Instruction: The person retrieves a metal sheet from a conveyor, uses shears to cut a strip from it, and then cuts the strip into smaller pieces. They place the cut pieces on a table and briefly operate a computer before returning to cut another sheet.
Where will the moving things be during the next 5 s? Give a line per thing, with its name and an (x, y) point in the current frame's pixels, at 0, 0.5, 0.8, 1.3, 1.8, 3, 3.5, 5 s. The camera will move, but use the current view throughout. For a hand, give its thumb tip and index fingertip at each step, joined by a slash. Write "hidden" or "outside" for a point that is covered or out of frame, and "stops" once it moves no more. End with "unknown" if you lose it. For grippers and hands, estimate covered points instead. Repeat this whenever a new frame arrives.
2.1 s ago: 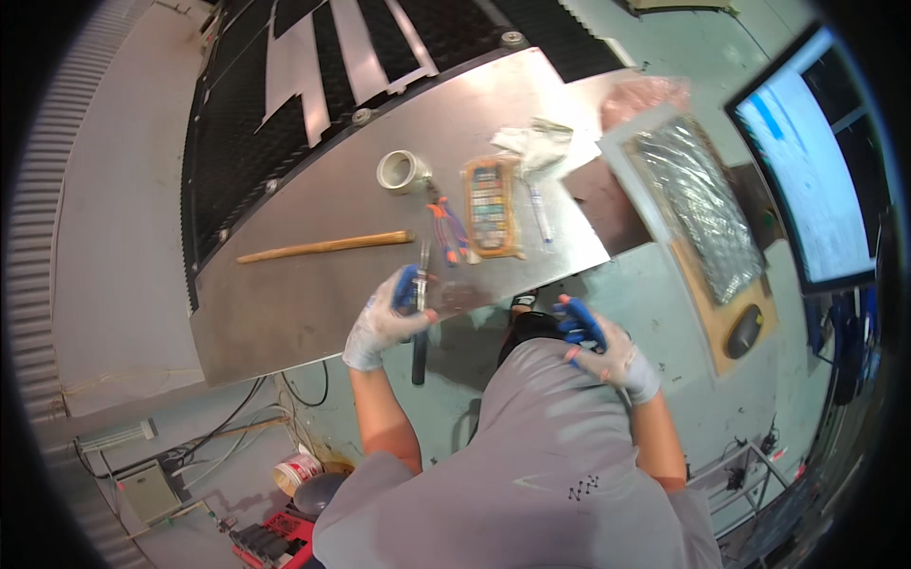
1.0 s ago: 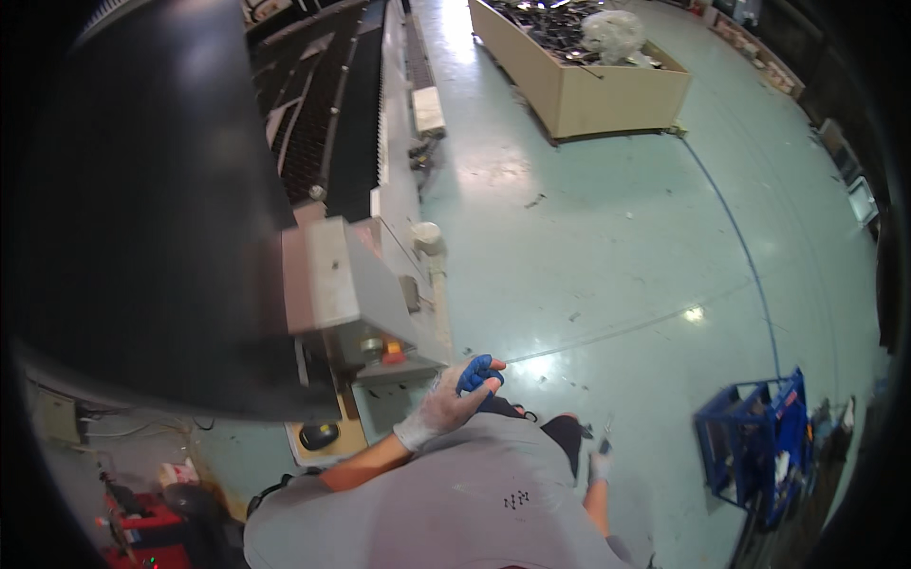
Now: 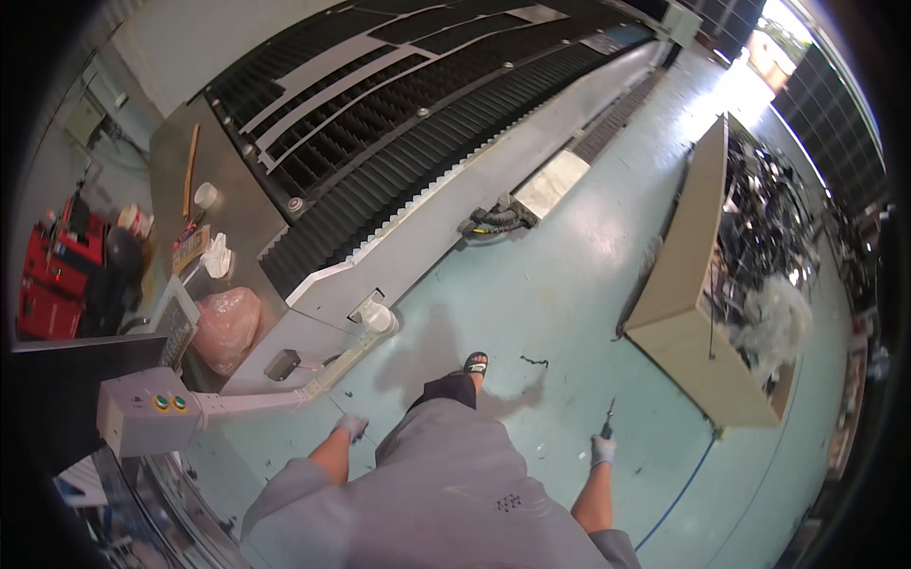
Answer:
metal shears with dark handles: (608, 424) (627, 345) (633, 303) (619, 221) hidden (607, 234) (617, 221) (489, 80)
slotted steel offcut with long strips: (339, 90) (339, 90) (339, 90) (339, 90) (367, 81) outside (493, 80) (501, 104)
large steel sheet with narrow tail: (316, 68) (316, 68) (316, 68) (316, 68) (316, 68) hidden (422, 84) (427, 103)
thin branching steel scrap: hidden hidden hidden hidden hidden hidden outside (455, 11)
left hand: (368, 419)/(365, 428) (483, 249)/(477, 255) (462, 227)/(458, 235) (350, 110)/(343, 115) (339, 98)/(315, 101) outside (466, 99)/(453, 124) (491, 151)/(481, 142)
right hand: (593, 437)/(598, 435) (582, 393)/(585, 396) (632, 313)/(635, 314) (625, 243)/(625, 239) (622, 289)/(633, 293) (604, 251)/(609, 252) (617, 235)/(621, 237) (480, 78)/(480, 82)

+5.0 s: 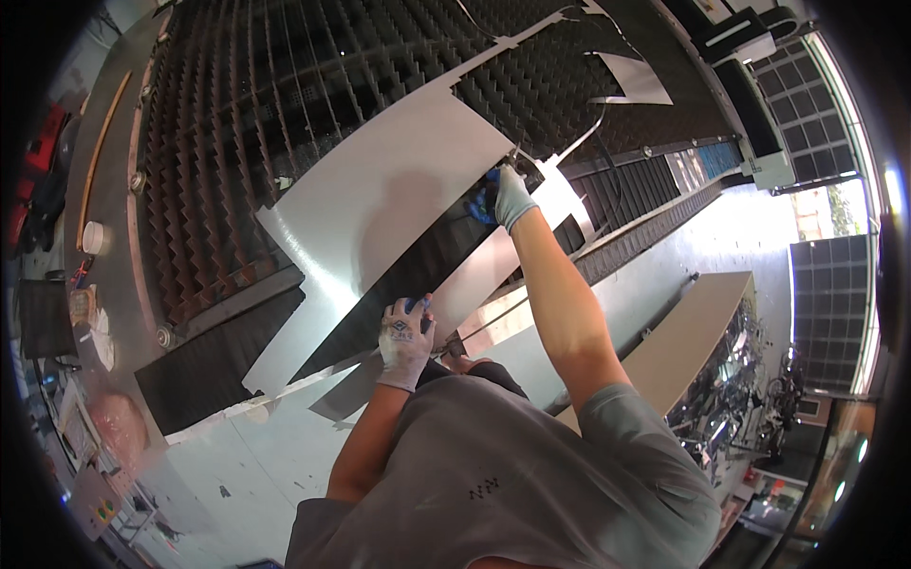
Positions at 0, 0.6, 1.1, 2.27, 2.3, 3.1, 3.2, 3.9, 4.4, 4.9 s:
metal shears with dark handles: (505, 168) (518, 185) (588, 231) (619, 262) (619, 260) (588, 268) (588, 264) (578, 244) (530, 213) (515, 202)
slotted steel offcut with long strips: (481, 270) (478, 280) (476, 237) hidden hidden hidden hidden hidden hidden hidden
large steel sheet with narrow tail: (382, 192) (385, 175) (385, 175) (385, 175) (385, 175) (379, 155) (380, 144) (475, 277) (485, 298) (492, 298)
rectangular steel sheet: (636, 80) (636, 80) (636, 80) (636, 80) (636, 80) (636, 80) (636, 80) (689, 113) (681, 108) (660, 95)
thin branching steel scrap: (520, 36) (513, 37) (513, 37) (513, 37) (513, 37) (513, 37) (513, 37) (570, 97) (565, 99) (561, 100)
left hand: (431, 321)/(425, 299) (427, 314)/(419, 305) (383, 350)/(349, 350) outside outside (370, 212)/(365, 173) (354, 186)/(358, 153) (449, 351)/(457, 326) (492, 367)/(497, 338) (499, 363)/(504, 335)
right hand: (491, 164)/(488, 174) (506, 193)/(498, 196) (612, 274)/(581, 236) (620, 289)/(606, 268) (619, 287)/(606, 266) (585, 290)/(580, 287) (584, 287)/(579, 285) (591, 267)/(574, 264) (553, 241)/(531, 228) (522, 219)/(519, 224)

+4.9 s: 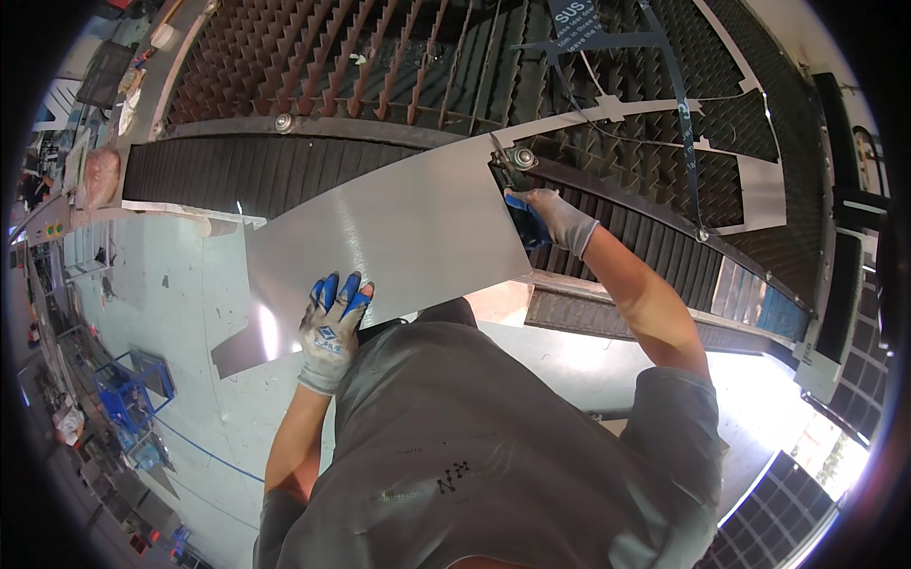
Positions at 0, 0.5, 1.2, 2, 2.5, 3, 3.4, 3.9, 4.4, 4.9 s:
metal shears with dark handles: (511, 181) (513, 183) (516, 185) (512, 401) (555, 430) (610, 485) (595, 512) (577, 520) (579, 477) (615, 456)
large steel sheet with narrow tail: (384, 245) (382, 242) (373, 239) (296, 233) (654, 215) (735, 389) (686, 468) (661, 500) (735, 447) (756, 360)
left hand: (351, 311)/(371, 287) (349, 315)/(371, 288) (344, 308)/(365, 286) (260, 275)/(242, 264) (558, 370)/(565, 310) (747, 433)/(744, 427) (710, 486)/(708, 483) (681, 520)/(680, 517) (738, 469)/(742, 462) (768, 404)/(776, 407)
right hand: (505, 201)/(502, 206) (505, 203)/(500, 205) (511, 184)/(508, 199) (497, 410)/(499, 408) (533, 449)/(543, 426) (599, 489)/(607, 480) (600, 507)/(595, 504) (584, 512)/(584, 510) (579, 475)/(579, 470) (607, 459)/(605, 454)

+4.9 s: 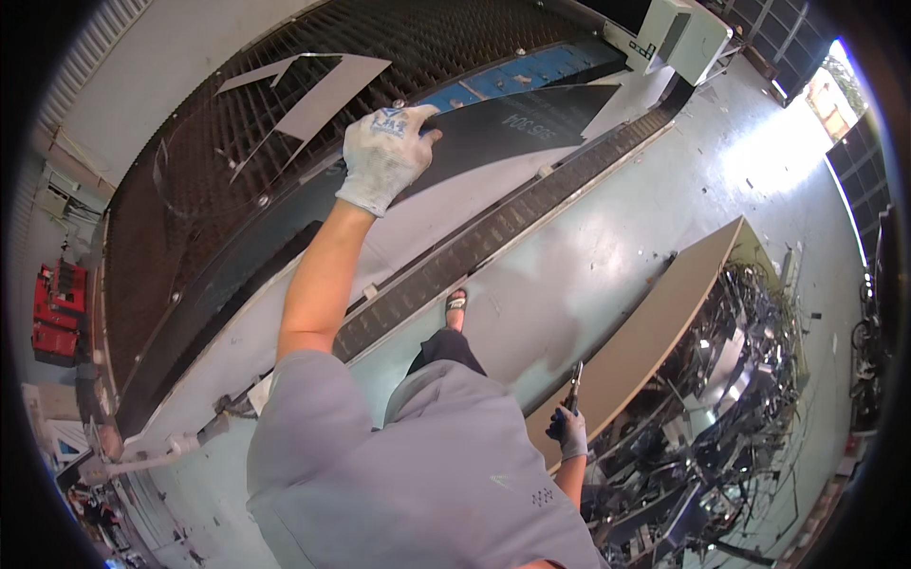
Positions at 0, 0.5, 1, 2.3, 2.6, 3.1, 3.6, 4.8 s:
metal shears with dark handles: (572, 394) (560, 361) hidden (458, 209) (454, 224) (413, 249) (407, 250) (325, 199)
large steel sheet with narrow tail: (477, 135) (493, 19) (497, 37) stops
rectangular steel sheet: (332, 95) (332, 95) (332, 95) (345, 101) (371, 156) (375, 154) (376, 155) (377, 146)
thin branching steel scrap: (263, 74) (263, 74) (263, 74) (218, 178) (223, 189) (248, 230) (247, 230) (227, 201)
left hand: (436, 130)/(431, 112) (485, 24)/(485, 20) (314, 163)/(301, 162) (338, 193)/(328, 190) (368, 243)/(351, 241) (368, 240)/(354, 239) (369, 240)/(356, 240) (304, 206)/(299, 209)
right hand: (558, 407)/(560, 404) (541, 371)/(542, 373) (554, 366)/(557, 365) (468, 227)/(465, 211) (467, 239)/(459, 226) (424, 265)/(418, 262) (409, 265)/(414, 268) (329, 204)/(332, 213)

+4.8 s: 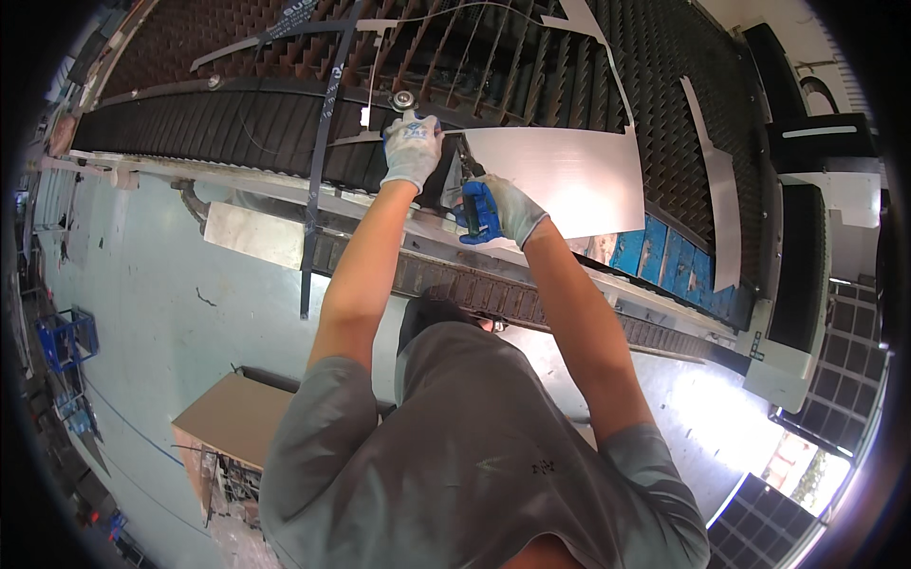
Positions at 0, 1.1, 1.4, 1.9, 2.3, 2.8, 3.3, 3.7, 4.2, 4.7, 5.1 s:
metal shears with dark handles: (470, 174) (476, 163) (502, 234) (488, 236) (497, 238) (597, 153) (587, 131) (587, 123) (590, 120) (582, 162) (629, 348)
rectangular steel sheet: (562, 181) (561, 189) (561, 189) (561, 189) (561, 189) (561, 189) (561, 189) (574, 184) (565, 180) (576, 177) (681, 181)
left hand: (441, 136)/(432, 131) (444, 129)/(433, 120) (460, 184)/(447, 173) (466, 199)/(455, 192) (470, 198)/(456, 189) (381, 258)/(376, 255) (495, 129)/(486, 127) (530, 194)/(521, 148) (509, 241)/(503, 202) (505, 240)/(513, 210) (586, 156)/(589, 147)
right hand: (467, 185)/(459, 194) (472, 179)/(464, 192) (504, 251)/(489, 264) (491, 255)/(477, 265) (487, 274)/(479, 279) (589, 158)/(576, 156) (580, 122)/(572, 123) (579, 111)/(566, 103) (579, 106)/(572, 104) (567, 185)/(559, 169) (613, 352)/(617, 339)

